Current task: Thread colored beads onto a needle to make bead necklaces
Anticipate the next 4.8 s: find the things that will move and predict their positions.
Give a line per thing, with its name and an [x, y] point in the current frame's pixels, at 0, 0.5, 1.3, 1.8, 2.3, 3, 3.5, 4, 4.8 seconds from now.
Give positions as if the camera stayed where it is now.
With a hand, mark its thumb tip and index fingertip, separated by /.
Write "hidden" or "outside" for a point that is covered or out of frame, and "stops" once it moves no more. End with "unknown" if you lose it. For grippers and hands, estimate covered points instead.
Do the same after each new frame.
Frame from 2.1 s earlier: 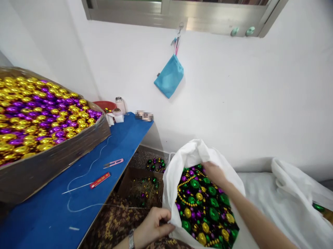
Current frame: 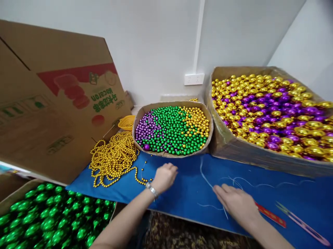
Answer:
white thread: [229, 181] [229, 179] [232, 178] [234, 183] [234, 182] [235, 181] [235, 184] [232, 189] [232, 189]
left hand: [176, 172]/[177, 169] [162, 158]/[165, 155] [191, 173]/[191, 163] [191, 177]/[190, 181] [191, 176]/[190, 179] [192, 179]/[188, 169] [194, 183]/[193, 178] [197, 183]/[196, 186] [197, 183]/[196, 188]
right hand: [217, 189]/[217, 193] [213, 191]/[211, 190] [197, 173]/[192, 170] [197, 175]/[194, 174] [198, 179]/[198, 183] [200, 183]/[193, 173] [199, 187]/[196, 191] [197, 188]/[190, 181] [201, 188]/[195, 181]

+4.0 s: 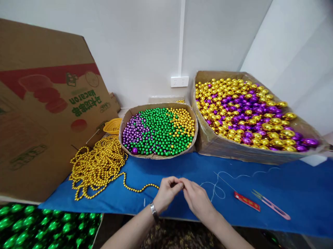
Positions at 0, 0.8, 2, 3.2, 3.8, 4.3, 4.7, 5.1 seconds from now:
long gold bead strand: [98, 167] [99, 167] [92, 171] [101, 167] [102, 166] [101, 166] [100, 166] [99, 166]
left hand: [185, 183]/[184, 185] [186, 183]/[185, 188] [183, 185]/[185, 184] [146, 200]/[151, 196] [142, 203]/[146, 203] [143, 202]/[147, 204] [147, 185]/[149, 187] [158, 174]/[159, 176]
right hand: [186, 187]/[178, 182] [189, 187]/[183, 181] [189, 183]/[181, 179] [217, 202]/[218, 207] [216, 204]/[218, 206] [216, 202]/[218, 206] [216, 183]/[217, 186] [172, 176]/[169, 169]

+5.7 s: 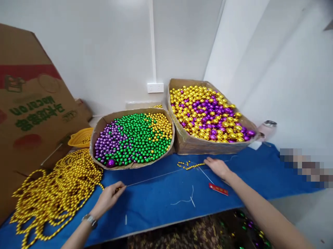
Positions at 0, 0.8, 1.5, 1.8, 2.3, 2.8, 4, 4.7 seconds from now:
pink thread snips: [221, 183] [205, 177] [169, 180] [171, 179] [192, 176] hidden [292, 240] [290, 237]
long gold bead strand: [58, 190] [60, 192] [59, 192] [59, 192] [58, 193] [75, 193] stops
short gold bead strand: [193, 166] [214, 158] stops
white thread: [181, 186] [181, 186] [181, 186] [181, 186] [181, 186] [225, 197] [284, 210] [285, 208]
left hand: [126, 186]/[125, 191] [133, 183]/[133, 186] [131, 182]/[132, 186] [131, 183]/[132, 186] [133, 179]/[134, 178] [176, 180]/[181, 179] [249, 221]/[243, 220] [246, 219]/[246, 221]
right hand: [205, 165]/[205, 161] [209, 178]/[203, 175] [171, 181]/[172, 179] [171, 179]/[172, 179] [194, 175]/[192, 170] [198, 209]/[191, 208] [264, 236]/[264, 233] [262, 230]/[264, 233]

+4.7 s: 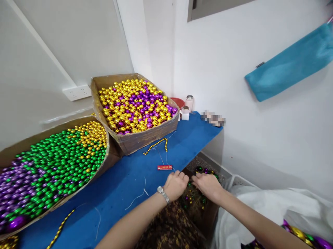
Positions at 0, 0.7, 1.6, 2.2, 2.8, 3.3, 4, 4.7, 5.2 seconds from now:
pink thread snips: [193, 181] [189, 159] [183, 158] stops
long beading needle: [162, 160] [162, 160] [159, 164] [154, 185] [155, 185] [154, 186] [154, 186] [154, 188] [146, 172]
white thread: [173, 169] [126, 156] [127, 179] [133, 183] [133, 184] [134, 184] [134, 184] [135, 184] [129, 188]
left hand: [184, 181]/[185, 182] [103, 151]/[105, 150] [115, 179]/[119, 178] [127, 186]/[131, 186] [129, 186]/[132, 185] [129, 185]/[132, 185] [130, 186]/[133, 185] [128, 183]/[132, 182] [124, 168]/[127, 171]
right hand: [194, 181]/[197, 182] [170, 159]/[171, 156] [162, 164]/[161, 166] [148, 186]/[146, 185] [151, 186]/[149, 185] [150, 188]/[148, 186] [152, 187]/[150, 186] [150, 189]/[147, 189] [141, 173]/[139, 174]

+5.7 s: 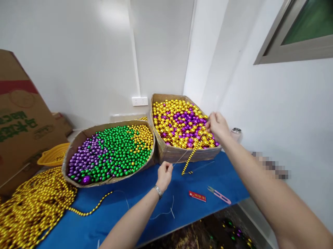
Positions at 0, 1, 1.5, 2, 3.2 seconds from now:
long beading needle: [212, 123] [161, 175] [151, 183] [152, 185] [155, 183]
short gold bead strand: [189, 160] [200, 170] stops
white thread: [185, 154] [180, 181] stops
green bead: hidden hidden [130, 169] [134, 174] [159, 186]
left hand: [171, 165]/[171, 169] [130, 168]/[133, 168] [128, 163]/[132, 165] [134, 172]/[137, 169] [140, 172]/[143, 170]
right hand: [209, 110]/[207, 117] [166, 183]/[161, 182] [160, 191]/[154, 189] [163, 191]/[158, 189] [165, 188]/[159, 186]

